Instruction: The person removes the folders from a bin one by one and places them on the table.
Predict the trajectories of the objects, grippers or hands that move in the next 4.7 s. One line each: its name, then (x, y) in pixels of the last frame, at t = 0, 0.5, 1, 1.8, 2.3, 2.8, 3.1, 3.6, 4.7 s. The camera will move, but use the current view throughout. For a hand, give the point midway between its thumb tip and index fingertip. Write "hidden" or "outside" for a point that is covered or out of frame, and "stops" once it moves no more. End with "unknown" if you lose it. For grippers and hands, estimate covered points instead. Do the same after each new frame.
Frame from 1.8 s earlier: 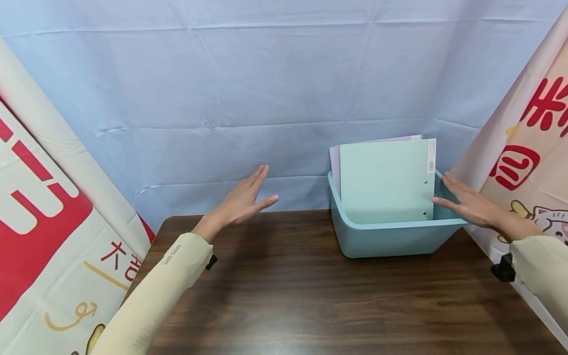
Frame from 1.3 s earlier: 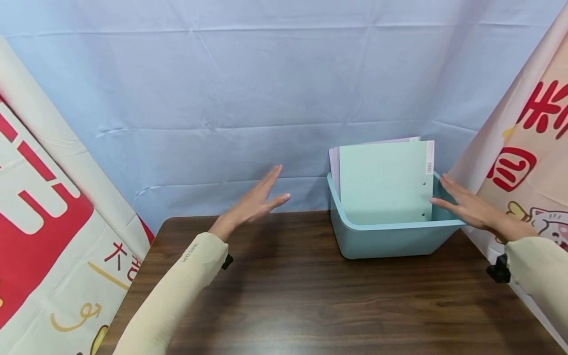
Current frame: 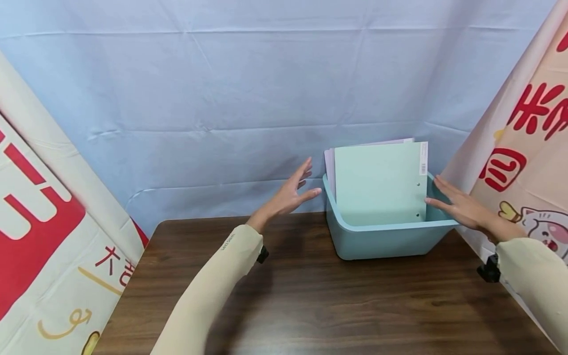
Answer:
left hand: (322, 172) (330, 170) (340, 169) (348, 169) (350, 167) (357, 169) (361, 169) (369, 174) (370, 175)

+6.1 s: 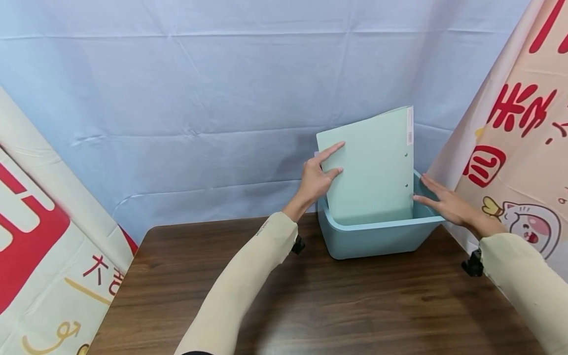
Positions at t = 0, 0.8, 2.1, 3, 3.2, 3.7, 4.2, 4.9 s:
mint green folder: (369, 172) (361, 148) (338, 136) (315, 131) (309, 132) (295, 141) (284, 149) (264, 167)
left hand: (349, 156) (333, 142) (299, 136) (272, 136) (265, 137) (252, 143) (242, 150) (225, 160)

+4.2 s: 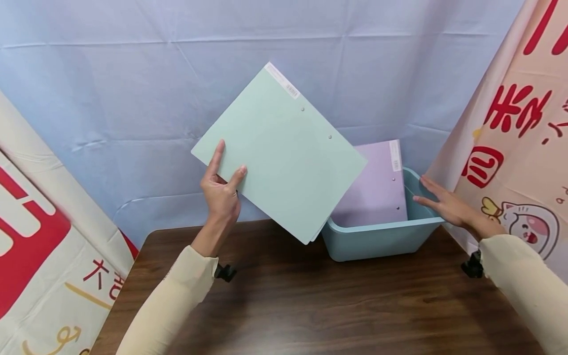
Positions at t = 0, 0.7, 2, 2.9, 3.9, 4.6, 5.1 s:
mint green folder: (283, 153) (263, 171) (229, 197) (207, 223) (192, 241) (188, 242) (182, 248)
left hand: (241, 154) (225, 164) (192, 182) (173, 193) (165, 203) (161, 206) (160, 211)

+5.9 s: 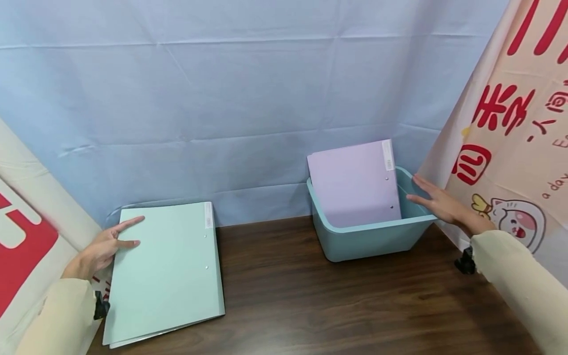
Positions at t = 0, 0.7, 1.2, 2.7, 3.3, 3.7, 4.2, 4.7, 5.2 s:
mint green folder: (166, 270) (166, 280) (169, 279) (196, 278) stops
left hand: (151, 228) (152, 239) (148, 241) (155, 219) (170, 211) (187, 210) (210, 204) (225, 200) (240, 197)

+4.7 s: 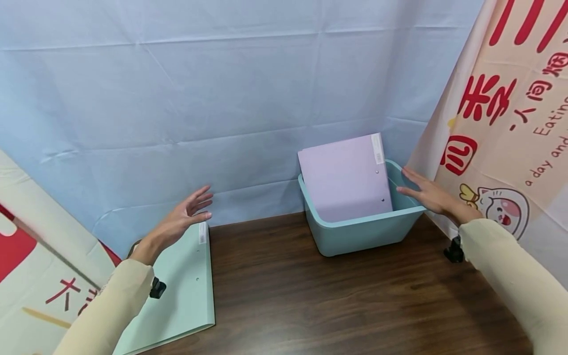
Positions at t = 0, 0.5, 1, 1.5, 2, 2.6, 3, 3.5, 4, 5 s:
left hand: (217, 201) (231, 197) (243, 194) (254, 188) (266, 182) (283, 179) (291, 176) (300, 172) (309, 167) (323, 164)

